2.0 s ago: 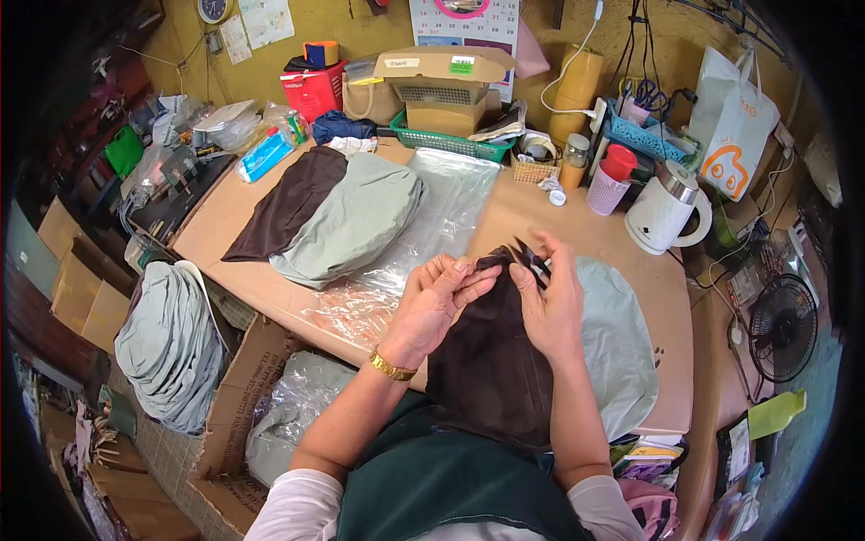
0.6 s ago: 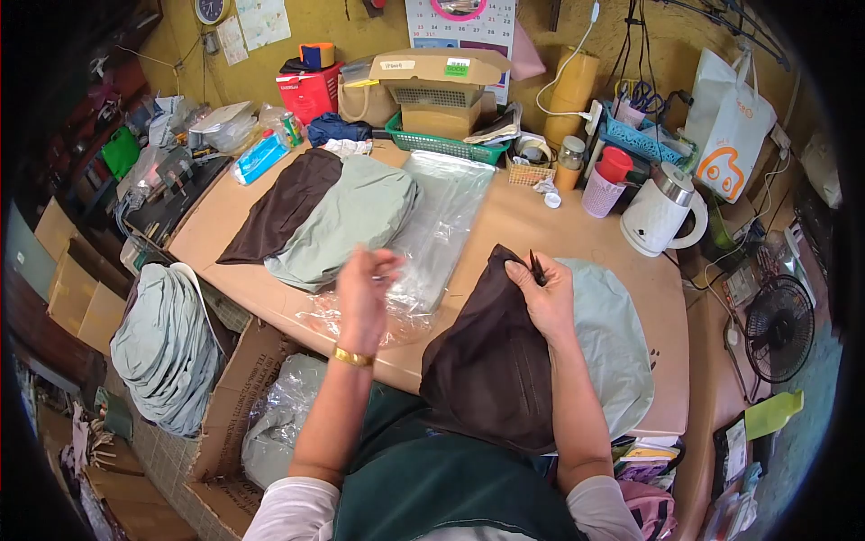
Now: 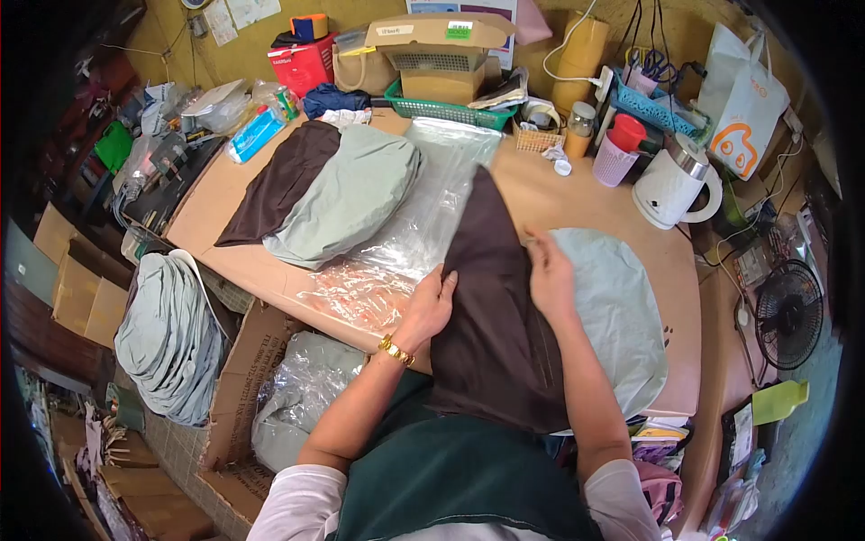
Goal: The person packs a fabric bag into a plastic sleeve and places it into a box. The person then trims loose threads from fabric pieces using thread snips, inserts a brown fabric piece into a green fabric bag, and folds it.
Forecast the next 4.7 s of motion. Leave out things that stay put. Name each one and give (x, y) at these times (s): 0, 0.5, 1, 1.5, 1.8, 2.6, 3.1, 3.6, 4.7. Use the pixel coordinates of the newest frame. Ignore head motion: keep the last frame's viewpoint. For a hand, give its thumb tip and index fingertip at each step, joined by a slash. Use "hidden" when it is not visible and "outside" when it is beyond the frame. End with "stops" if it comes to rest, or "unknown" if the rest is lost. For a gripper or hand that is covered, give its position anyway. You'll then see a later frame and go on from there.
green fabric bag with brown lining: (527, 325) (566, 309) (584, 300) (591, 297) (587, 296) (551, 278) (551, 276) (577, 283) (571, 277)
black thread snips: (531, 239) (587, 245) (541, 252) (536, 249) (534, 248) (490, 301) (478, 291) (533, 254) (506, 290)
left hand: (455, 271)/(454, 264) (408, 263)/(409, 292) (499, 299)/(479, 303) (501, 267)/(486, 250) (495, 306)/(476, 324) (444, 285)/(446, 308) (454, 294)/(451, 322) (486, 307)/(472, 322) (468, 294)/(471, 311)
right hand: (535, 244)/(537, 225) (587, 252)/(584, 232) (541, 258)/(537, 235) (556, 250)/(551, 227) (540, 252)/(536, 230) (488, 311)/(493, 293) (483, 300)/(491, 293) (523, 255)/(538, 243) (504, 298)/(504, 282)

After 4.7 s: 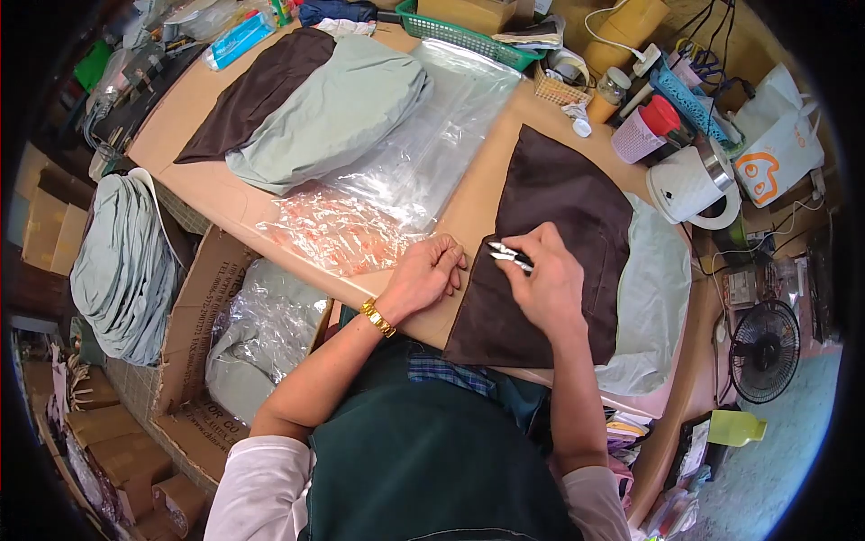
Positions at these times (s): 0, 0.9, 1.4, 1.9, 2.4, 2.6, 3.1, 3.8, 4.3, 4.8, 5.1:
green fabric bag with brown lining: (588, 257) (575, 248) (571, 246) (579, 246) (599, 256) (600, 257) (598, 260) (597, 263) (590, 259) (599, 250) (595, 247)
black thread snips: (511, 254) (490, 253) (485, 248) (518, 235) (554, 242) (550, 240) (548, 242) (549, 242) (492, 249) (539, 214) (539, 212)
left hand: (462, 249)/(462, 270) (447, 238)/(451, 255) (445, 242)/(451, 259) (448, 242)/(454, 254) (425, 280)/(407, 285) (450, 227)/(443, 211) (445, 331)/(436, 283) (471, 244)/(469, 255) (473, 243)/(469, 257) (487, 290)/(464, 296) (404, 308)/(387, 322)
right hand: (506, 263)/(511, 245) (486, 260)/(502, 241) (487, 255)/(501, 248) (507, 235)/(537, 210) (543, 241)/(562, 227) (542, 239)/(560, 226) (540, 242)/(558, 229) (537, 244)/(550, 231) (493, 262)/(505, 256) (525, 212)/(547, 202) (529, 208)/(546, 204)

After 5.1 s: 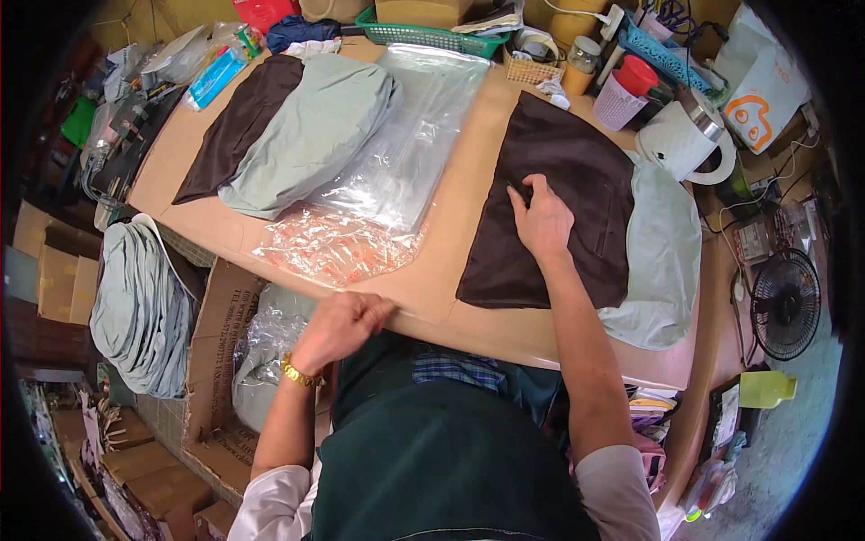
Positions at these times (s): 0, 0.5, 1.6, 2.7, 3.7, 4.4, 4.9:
green fabric bag with brown lining: (587, 220) (587, 224) (561, 221) (582, 221) (582, 221) (596, 222) (589, 234)
black thread snips: (524, 195) (522, 196) (485, 255) (519, 229) (475, 267) (505, 264) hidden
left hand: (396, 310)/(384, 326) (459, 264)/(448, 276) (436, 256)/(439, 271) (472, 345)/(462, 350) (442, 250)/(455, 263) (434, 280)/(444, 286) (266, 240)/(251, 220)
right hand: (513, 193)/(530, 185) (513, 195)/(530, 185) (478, 267)/(490, 240) (508, 216)/(519, 226) (484, 279)/(491, 260) (496, 273)/(510, 246) (501, 304)/(507, 272)

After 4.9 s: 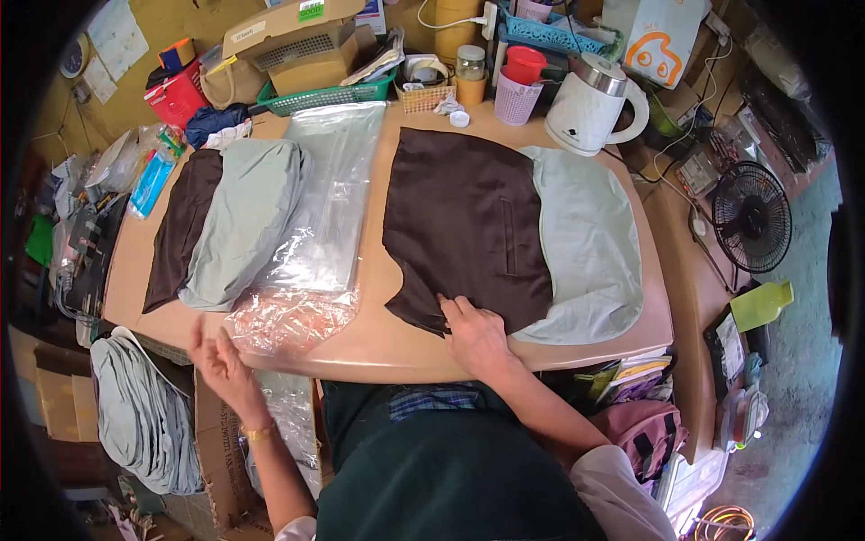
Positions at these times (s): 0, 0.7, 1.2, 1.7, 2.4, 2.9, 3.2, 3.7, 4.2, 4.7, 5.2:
green fabric bag with brown lining: (511, 238) (479, 269) (225, 241) (418, 277) (426, 306) (414, 304) (410, 309) (399, 312) (391, 312) (401, 314) (404, 313)
black thread snips: hidden hidden outside (555, 142) (466, 172) (461, 192) (493, 180) (444, 191) (418, 232) (426, 231) (423, 213)
left hand: (222, 332)/(207, 318) (343, 381)/(348, 387) outside/(154, 540) (448, 374)/(447, 328) (432, 307)/(419, 297) (405, 232)/(395, 227) (380, 263)/(374, 262) (365, 299)/(365, 286) (362, 298)/(358, 287) (385, 276)/(373, 276) (429, 274)/(427, 253)
right hand: (447, 330)/(443, 299) (406, 154)/(421, 141) outside (537, 147)/(536, 150) (449, 178)/(445, 182) (453, 202)/(452, 198) (479, 189)/(485, 185) (436, 200)/(435, 193) (422, 275)/(418, 246) (419, 250)/(417, 249) (413, 238)/(417, 231)

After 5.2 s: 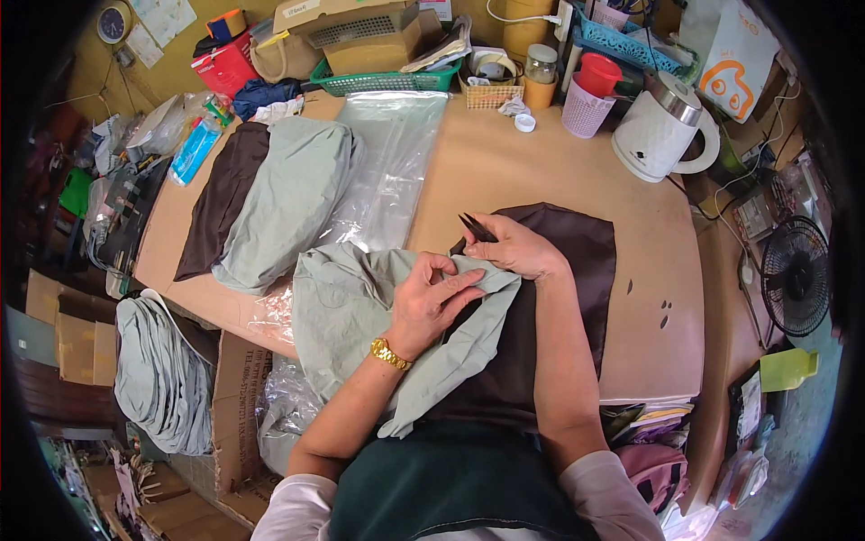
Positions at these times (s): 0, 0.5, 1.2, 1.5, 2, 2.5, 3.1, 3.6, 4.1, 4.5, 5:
green fabric bag with brown lining: (443, 331) (435, 327) (432, 331) (437, 326) (429, 327) (439, 326) (428, 324) (438, 300) (461, 287) (461, 275) (452, 277)
black thread snips: (478, 229) (496, 222) (482, 231) (490, 231) (490, 235) (503, 230) (502, 231) (532, 197) (569, 175) (536, 158) (536, 158)
left hand: (476, 295)/(477, 274) (233, 280)/(249, 293) (478, 271)/(480, 260) (373, 256)/(373, 261) (408, 281)/(402, 262) (329, 281)/(331, 287) (251, 285)/(241, 269) (240, 237)/(248, 245) (262, 361)/(268, 364) (292, 325)/(269, 307) (467, 329)/(476, 303)
right hand: (463, 254)/(469, 246) (481, 237)/(482, 235) (467, 245)/(457, 246) (471, 252)/(473, 257) (470, 252)/(489, 259) (485, 241)/(485, 249) (489, 242)/(496, 252) (516, 202)/(513, 208) (554, 170)/(544, 174) (554, 147)/(568, 137) (559, 319)/(573, 302)

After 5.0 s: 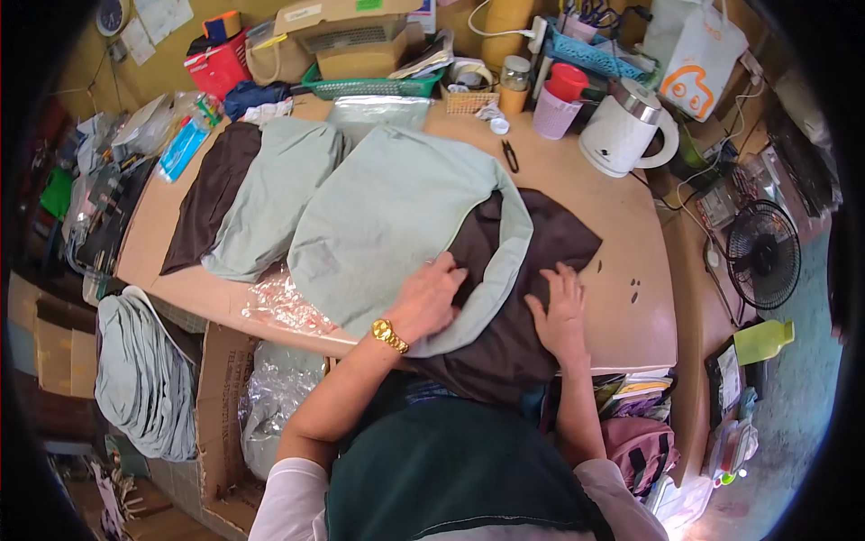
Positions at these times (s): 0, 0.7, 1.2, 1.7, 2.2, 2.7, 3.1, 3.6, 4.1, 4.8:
green fabric bag with brown lining: (439, 257) (416, 266) (388, 253) (365, 263) (401, 265) (416, 283) (413, 286) (435, 279) (459, 217) (478, 217)
left hand: (454, 304)/(462, 279) (254, 224)/(287, 201) (290, 258)/(316, 235) (211, 273)/(248, 226) (460, 349)/(479, 309) (420, 314)/(423, 306) (412, 336)/(416, 317) (464, 335)/(472, 327) (488, 332)/(514, 324) (428, 271)/(401, 259)
right hand: (538, 293)/(549, 276) (469, 306)/(485, 256) (539, 184)/(532, 191) (485, 207)/(483, 201) (482, 321)/(481, 280) (477, 373)/(489, 355) (475, 373)/(487, 355) (446, 323)/(451, 286) (449, 247)/(464, 205) (514, 205)/(517, 187)

